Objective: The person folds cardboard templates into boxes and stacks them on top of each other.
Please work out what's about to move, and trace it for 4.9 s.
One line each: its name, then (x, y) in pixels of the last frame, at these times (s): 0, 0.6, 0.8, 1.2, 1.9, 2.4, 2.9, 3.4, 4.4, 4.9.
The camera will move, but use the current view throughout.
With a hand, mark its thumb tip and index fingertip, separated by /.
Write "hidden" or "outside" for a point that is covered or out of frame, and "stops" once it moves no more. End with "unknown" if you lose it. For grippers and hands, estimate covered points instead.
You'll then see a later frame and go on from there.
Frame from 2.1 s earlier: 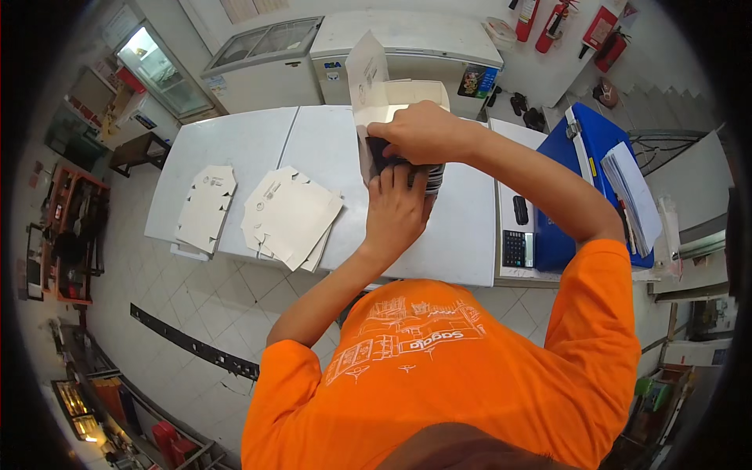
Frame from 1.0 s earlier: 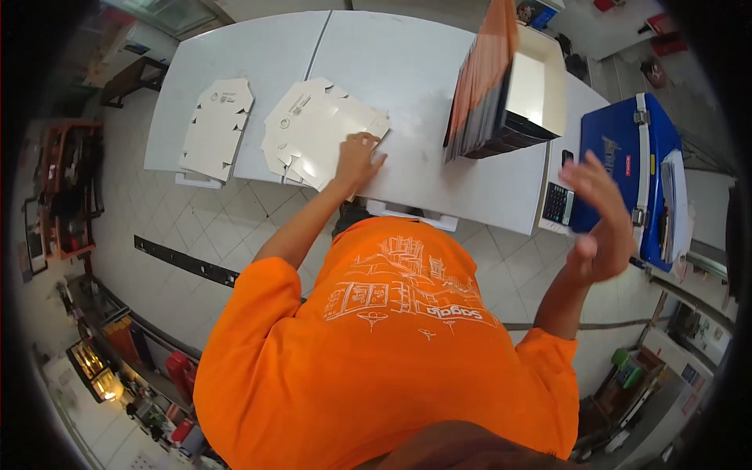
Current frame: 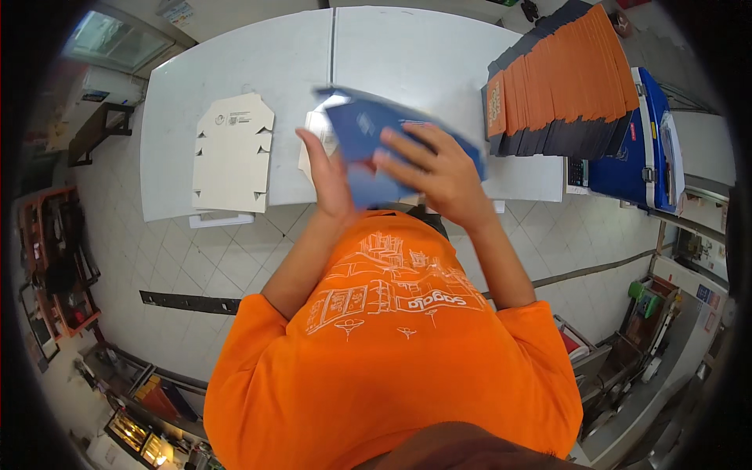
navy and orange cardboard box: (388, 139) (387, 136) (404, 138) (425, 189) (418, 190) (443, 124) (421, 158) (430, 201) (410, 132) (500, 127)
left hand: (320, 121)/(365, 111) (376, 127)/(393, 119) (392, 134)/(413, 127) (403, 198)/(406, 200) (414, 215)/(419, 188) (393, 144)/(384, 102) (374, 167)/(380, 161) (404, 203)/(408, 211) (398, 126)/(412, 127) (481, 149)/(476, 143)
right hand: (413, 171)/(380, 149) (422, 172)/(415, 144) (428, 151)/(428, 130) (453, 164)/(451, 155) (418, 218)/(410, 199) (505, 152)/(478, 133) (438, 173)/(440, 169) (434, 177)/(433, 165) (424, 171)/(432, 126) (505, 175)/(530, 163)

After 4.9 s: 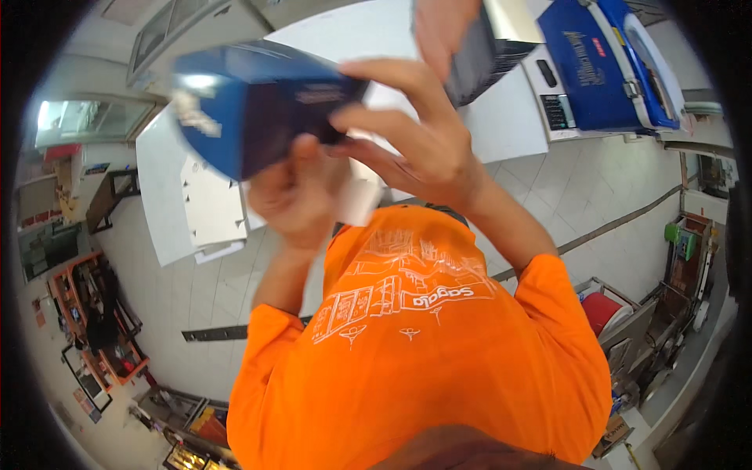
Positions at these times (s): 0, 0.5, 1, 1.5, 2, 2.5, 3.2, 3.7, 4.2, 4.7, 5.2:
navy and orange cardboard box: (276, 112) outside outside outside (476, 7) hidden hidden hidden hidden hidden hidden
navy and orange cardboard box: (291, 160) (291, 160) (291, 160) (291, 160) (291, 160) (321, 161) (307, 158) (272, 165) (306, 150) (280, 132) (288, 124)
left hand: (302, 134)/(308, 129) (603, 47)/(626, 45) (490, 68)/(482, 39) (487, 68)/(483, 37) (463, 153)/(469, 132) (370, 139)/(350, 129) (312, 140)/(313, 142) (256, 160)/(264, 160) (233, 168)/(248, 142) (247, 140)/(260, 126) (278, 144)/(293, 142)
right hand: (351, 145)/(346, 121) outside (461, 21)/(453, 0) (442, 26)/(425, 18) (493, 62)/(469, 19) (457, 194)/(460, 166) (347, 193)/(346, 184) (358, 159)/(358, 145) (323, 160)/(278, 157) (319, 160)/(290, 143) (305, 170)/(311, 159)

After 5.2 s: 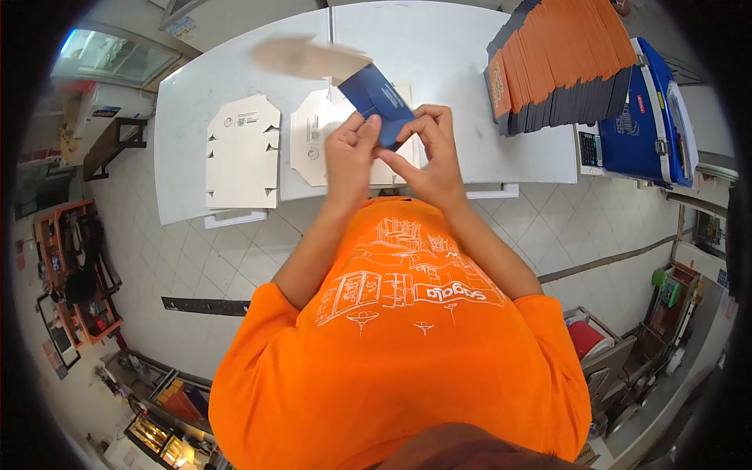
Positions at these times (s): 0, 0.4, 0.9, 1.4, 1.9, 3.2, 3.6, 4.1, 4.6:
navy and orange cardboard box: (368, 94) (415, 188) (414, 146) (420, 95) (406, 165) (415, 102) (458, 67) (555, 59) (609, 64)
left hand: (374, 110)/(388, 113) (410, 202)/(419, 189) (419, 155)/(389, 115) (368, 126)/(379, 113) (399, 171)/(405, 175) (405, 76)/(422, 90) (457, 78)/(449, 85) unknown
right hand: (391, 146)/(401, 136) (420, 189)/(408, 175) (419, 173)/(411, 146) (484, 114)/(473, 96) (420, 156)/(415, 140) (442, 121)/(433, 93) (465, 100)/(496, 68) unknown

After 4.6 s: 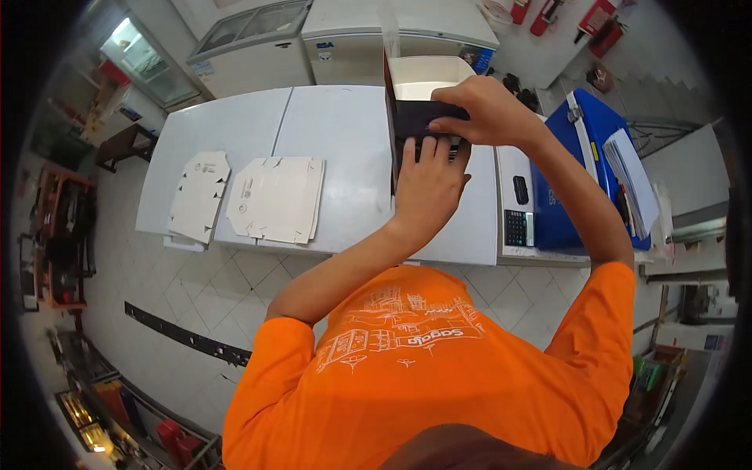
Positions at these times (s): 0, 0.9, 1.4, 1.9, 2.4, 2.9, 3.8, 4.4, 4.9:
navy and orange cardboard box: (425, 100) (414, 102) (411, 105) hidden hidden hidden hidden hidden hidden
navy and orange cardboard box: (277, 200) (277, 200) (277, 200) (268, 197) (240, 186) (216, 183) (212, 174) (208, 148) (189, 142)
left hand: (463, 174)/(461, 142) (446, 171)/(441, 135) (333, 207)/(328, 200) (320, 205)/(317, 201) (271, 186)/(269, 191) (247, 181)/(244, 187) (243, 163)/(243, 167) (226, 147)/(242, 146) (229, 149)/(243, 145)
right hand: (434, 121)/(442, 102) (404, 123)/(401, 120) (460, 172)/(463, 141) (322, 243)/(326, 232) (272, 234)/(272, 229) (242, 225)/(242, 217) (263, 225)/(265, 221) (256, 187)/(230, 179) (248, 182)/(236, 160)

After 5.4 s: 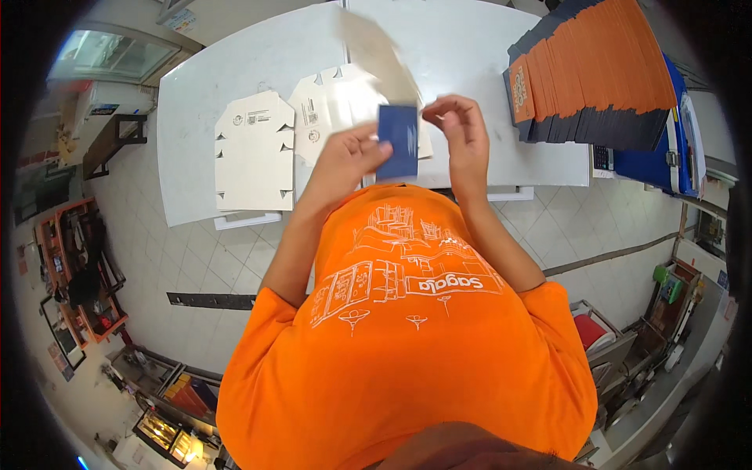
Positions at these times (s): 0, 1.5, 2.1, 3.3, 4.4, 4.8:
navy and orange cardboard box: (396, 123) (421, 125) (407, 198) (470, 141) (684, 137) (673, 123)
left hand: (385, 138)/(394, 125) (387, 160)/(400, 153) (406, 187)/(417, 190) (437, 111)/(458, 127) (608, 133)/(614, 95) (596, 128)/(608, 100)
right hand: (439, 114)/(436, 102) (476, 159)/(479, 134) (420, 186)/(418, 168) (469, 158)/(472, 131) (655, 110)/(658, 98) (633, 112)/(637, 100)

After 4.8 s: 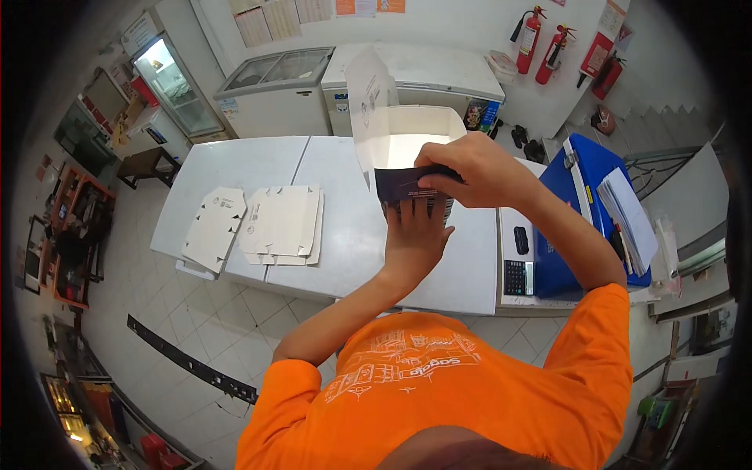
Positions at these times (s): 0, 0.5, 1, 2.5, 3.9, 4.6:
navy and orange cardboard box: (280, 221) (280, 221) (280, 221) (284, 222) (248, 200) (234, 207)
left hand: (445, 227)/(437, 190) (444, 227)/(438, 189) (457, 228)/(446, 192) (333, 251)/(318, 230) (250, 211)/(262, 211) (249, 214)/(262, 214)
right hand: (426, 179)/(426, 165) (408, 171)/(403, 155) (411, 187)/(407, 176) (520, 148)/(524, 122) (283, 236)/(262, 218) (264, 260)/(266, 231)

